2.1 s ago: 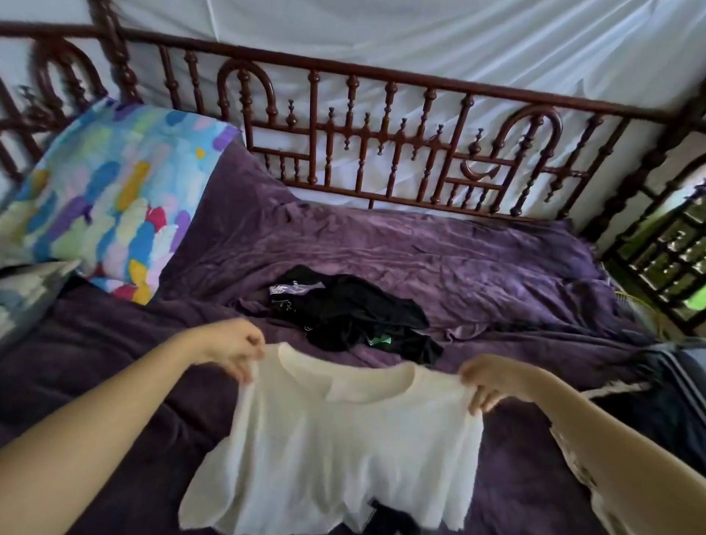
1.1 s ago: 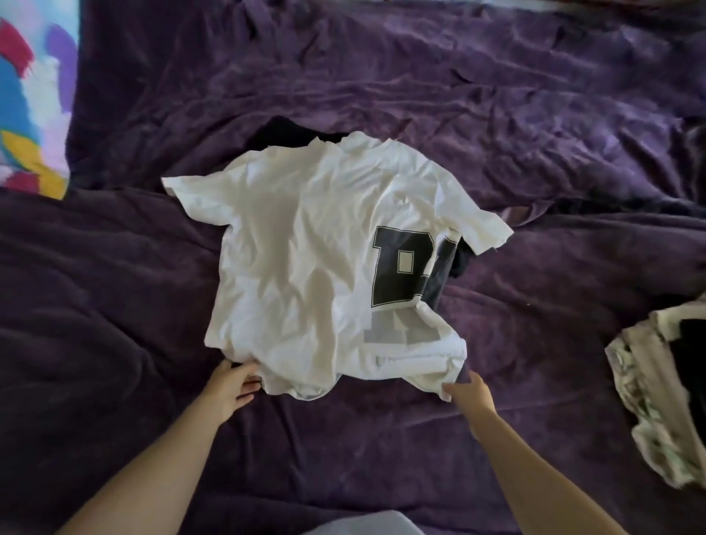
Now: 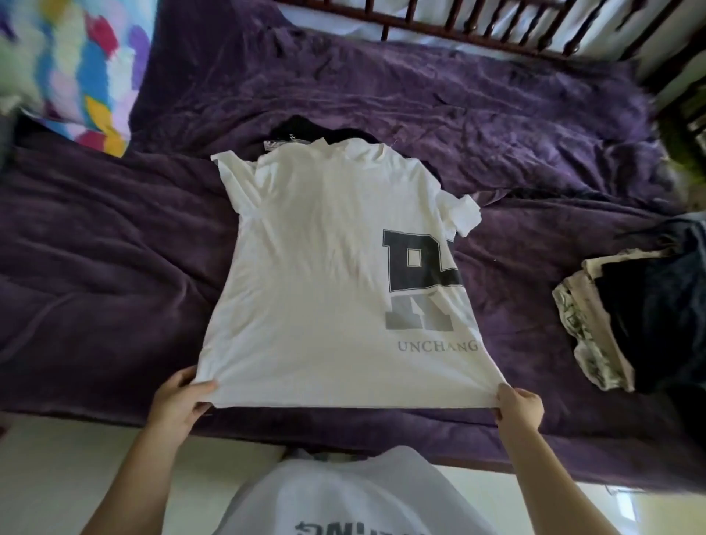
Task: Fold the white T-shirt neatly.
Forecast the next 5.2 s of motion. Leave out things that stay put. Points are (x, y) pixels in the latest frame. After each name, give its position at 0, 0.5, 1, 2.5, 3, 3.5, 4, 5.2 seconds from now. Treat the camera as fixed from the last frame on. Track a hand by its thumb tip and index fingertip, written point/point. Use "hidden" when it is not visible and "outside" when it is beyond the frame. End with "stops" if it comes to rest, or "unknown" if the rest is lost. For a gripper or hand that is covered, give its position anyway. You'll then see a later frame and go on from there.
white printed T-shirt: (347, 276) (339, 306) (348, 305) (358, 286) (351, 285) (348, 280) (346, 279) (359, 283)
left hand: (217, 386)/(211, 366) (208, 429)/(185, 419) (308, 318)/(289, 301) (343, 277)/(329, 266) (276, 285)/(263, 280) (242, 208)/(238, 218) (221, 232)/(218, 235) (273, 249)/(260, 252)
right hand: (500, 391)/(501, 401) (477, 440)/(479, 440) (466, 345)/(464, 349) (487, 231)/(505, 232) (368, 282)/(361, 260) (328, 282)/(336, 256) (327, 280)/(336, 256) (467, 265)/(474, 267)

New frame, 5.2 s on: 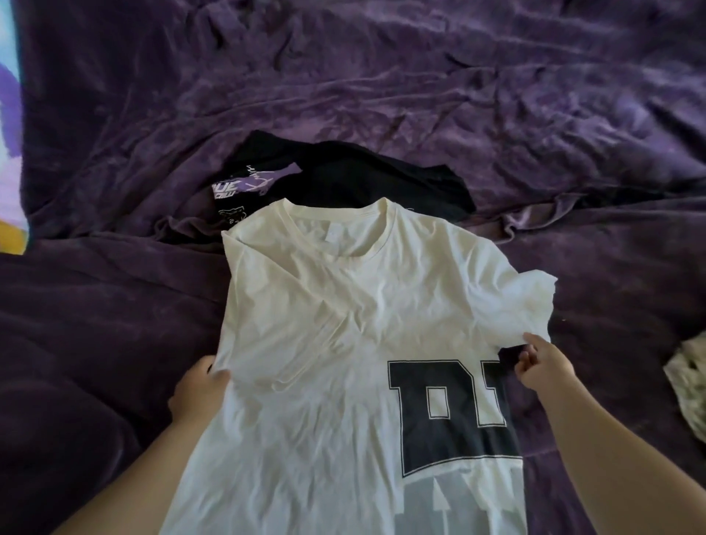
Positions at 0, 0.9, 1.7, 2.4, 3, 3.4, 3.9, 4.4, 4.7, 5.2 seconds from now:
white printed T-shirt: (364, 386) (343, 379) (337, 377) (342, 421) (337, 502) (340, 497) (337, 497) outside outside outside
left hand: (230, 370)/(222, 359) (190, 380)/(193, 373) (215, 262)/(216, 259) (230, 320)/(245, 303) (199, 504)/(176, 522) (215, 411)/(234, 382) (216, 431)/(218, 383) (141, 502)/(119, 525) outside outside
right hand: (522, 333)/(534, 341) (429, 289)/(435, 267) (489, 271)/(488, 268) (455, 322)/(442, 305) (475, 482)/(501, 489) (456, 420)/(463, 405) (429, 416)/(427, 366) (511, 506)/(516, 494) outside outside

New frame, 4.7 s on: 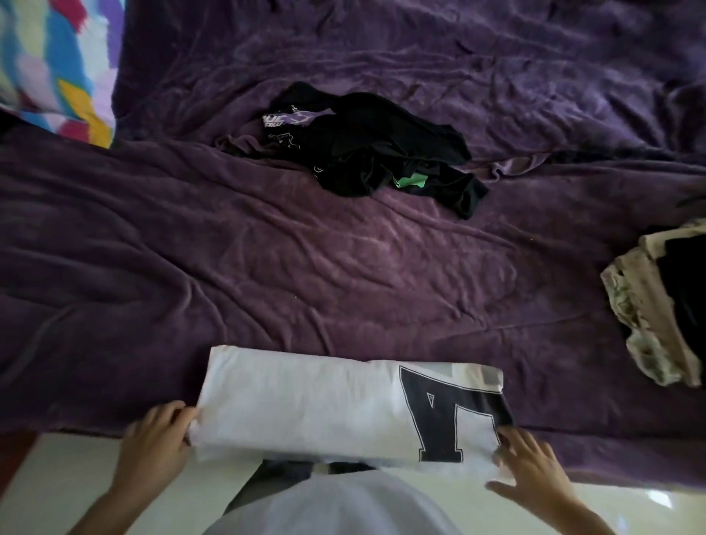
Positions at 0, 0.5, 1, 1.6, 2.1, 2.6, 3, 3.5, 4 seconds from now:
white printed T-shirt: (351, 408) (363, 407) (387, 359) (325, 355) (320, 346) (320, 344) (322, 341) (348, 304) (553, 206)
left hand: (184, 458)/(193, 430) (233, 404)/(229, 403) (257, 379)/(244, 356) (292, 332)/(296, 336) (254, 362)/(237, 327) (260, 431)/(285, 366) (265, 406)/(283, 361) (255, 324)/(273, 295) (442, 152)/(512, 104)
right hand: (481, 473)/(500, 456) (498, 423)/(503, 417) (525, 378)/(529, 380) (301, 354)/(302, 340) (346, 408)/(338, 364) (353, 452)/(341, 364) (384, 415)/(365, 373) (408, 364)/(389, 319) outside

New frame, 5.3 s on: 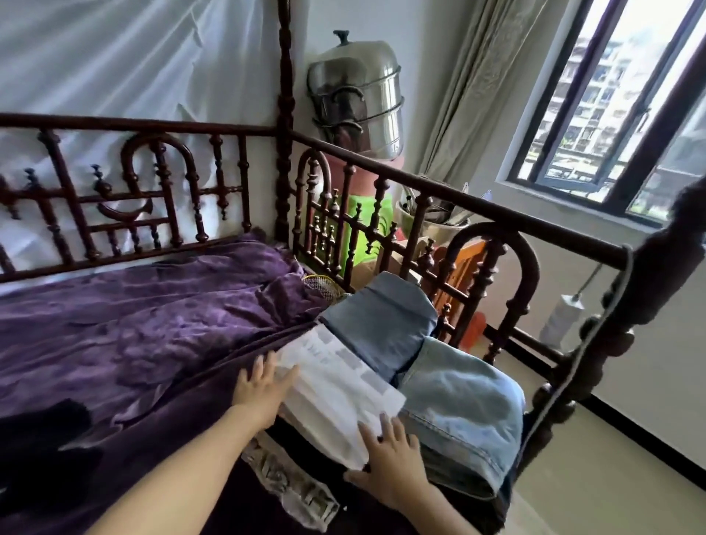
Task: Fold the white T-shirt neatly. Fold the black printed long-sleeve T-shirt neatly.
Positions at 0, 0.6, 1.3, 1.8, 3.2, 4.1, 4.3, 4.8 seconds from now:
white printed T-shirt: (336, 392) (261, 481) stops
black printed long-sleeve T-shirt: (39, 458) (39, 458) (39, 458) (39, 458) outside outside outside outside
left hand: (265, 399)/(297, 359) (194, 480)/(176, 437) outside outside outside outside outside outside
right hand: (346, 476)/(361, 418) (282, 446)/(272, 421) outside outside outside outside outside (140, 495)/(143, 497)

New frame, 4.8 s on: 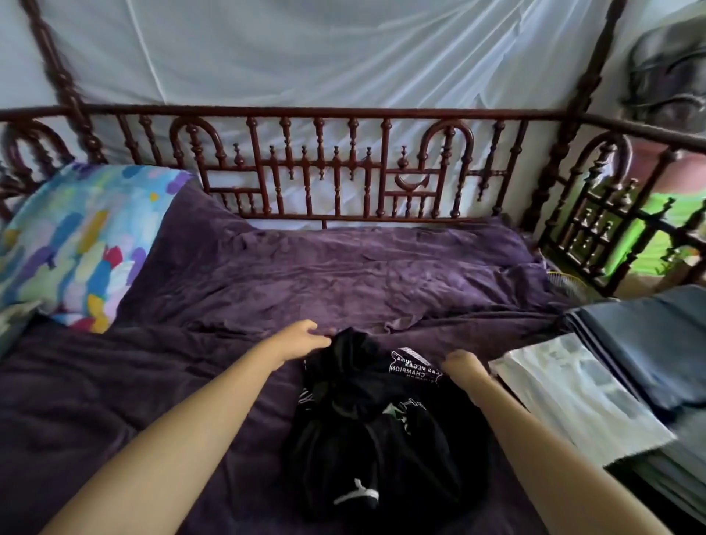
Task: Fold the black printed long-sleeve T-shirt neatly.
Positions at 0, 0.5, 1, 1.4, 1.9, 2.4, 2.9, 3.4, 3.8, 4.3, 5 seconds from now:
black printed long-sleeve T-shirt: (386, 430) (393, 426) (380, 402) (407, 352) (410, 376) (397, 312) (344, 276) (276, 415) (264, 422) (236, 406) (225, 424)
left hand: (333, 339)/(318, 325) (301, 454)/(288, 444) (297, 443)/(290, 438) (374, 354)/(339, 309) (386, 381)/(384, 339) (371, 191)/(378, 197) outside/(302, 22) (189, 268)/(194, 278) (141, 284)/(149, 278) (109, 288)/(118, 285) (260, 419)/(265, 394)
right hand: (444, 367)/(440, 370) (385, 529)/(386, 478) (412, 435)/(412, 431) (450, 261)/(446, 251) (445, 230)/(437, 220) (429, 110)/(421, 103) (402, 83)/(401, 117) (318, 383)/(320, 368) (323, 476)/(338, 423) (308, 443)/(313, 440) (338, 444)/(356, 425)

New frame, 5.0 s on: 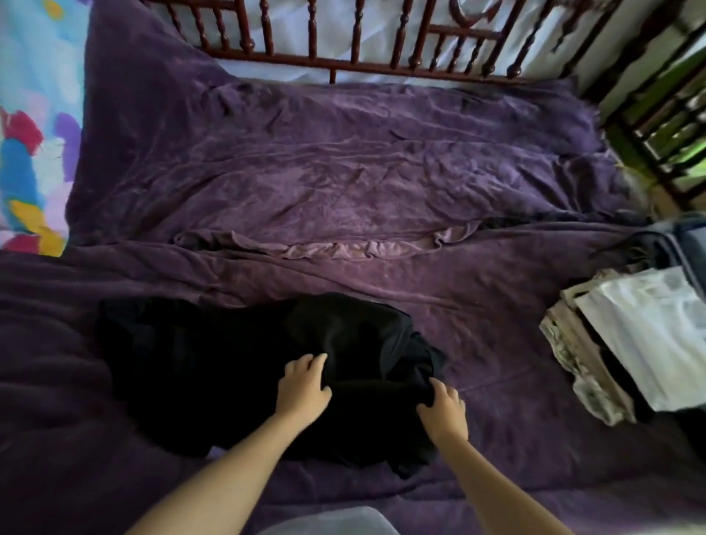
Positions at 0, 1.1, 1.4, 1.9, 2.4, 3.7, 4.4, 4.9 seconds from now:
black printed long-sleeve T-shirt: (276, 375) (306, 377) (317, 384) (294, 406) (45, 427) (181, 400) (195, 392) (201, 372)
left hand: (329, 381)/(324, 346) (396, 414)/(402, 373) (396, 404)/(393, 398) (160, 296)/(171, 267) unknown
right hand: (422, 401)/(434, 375) (423, 407)/(421, 395) (442, 369)/(435, 361) (364, 350)/(361, 329) (248, 275)/(274, 274) (337, 281)/(358, 276) (350, 257)/(351, 261) (376, 206)/(373, 213)

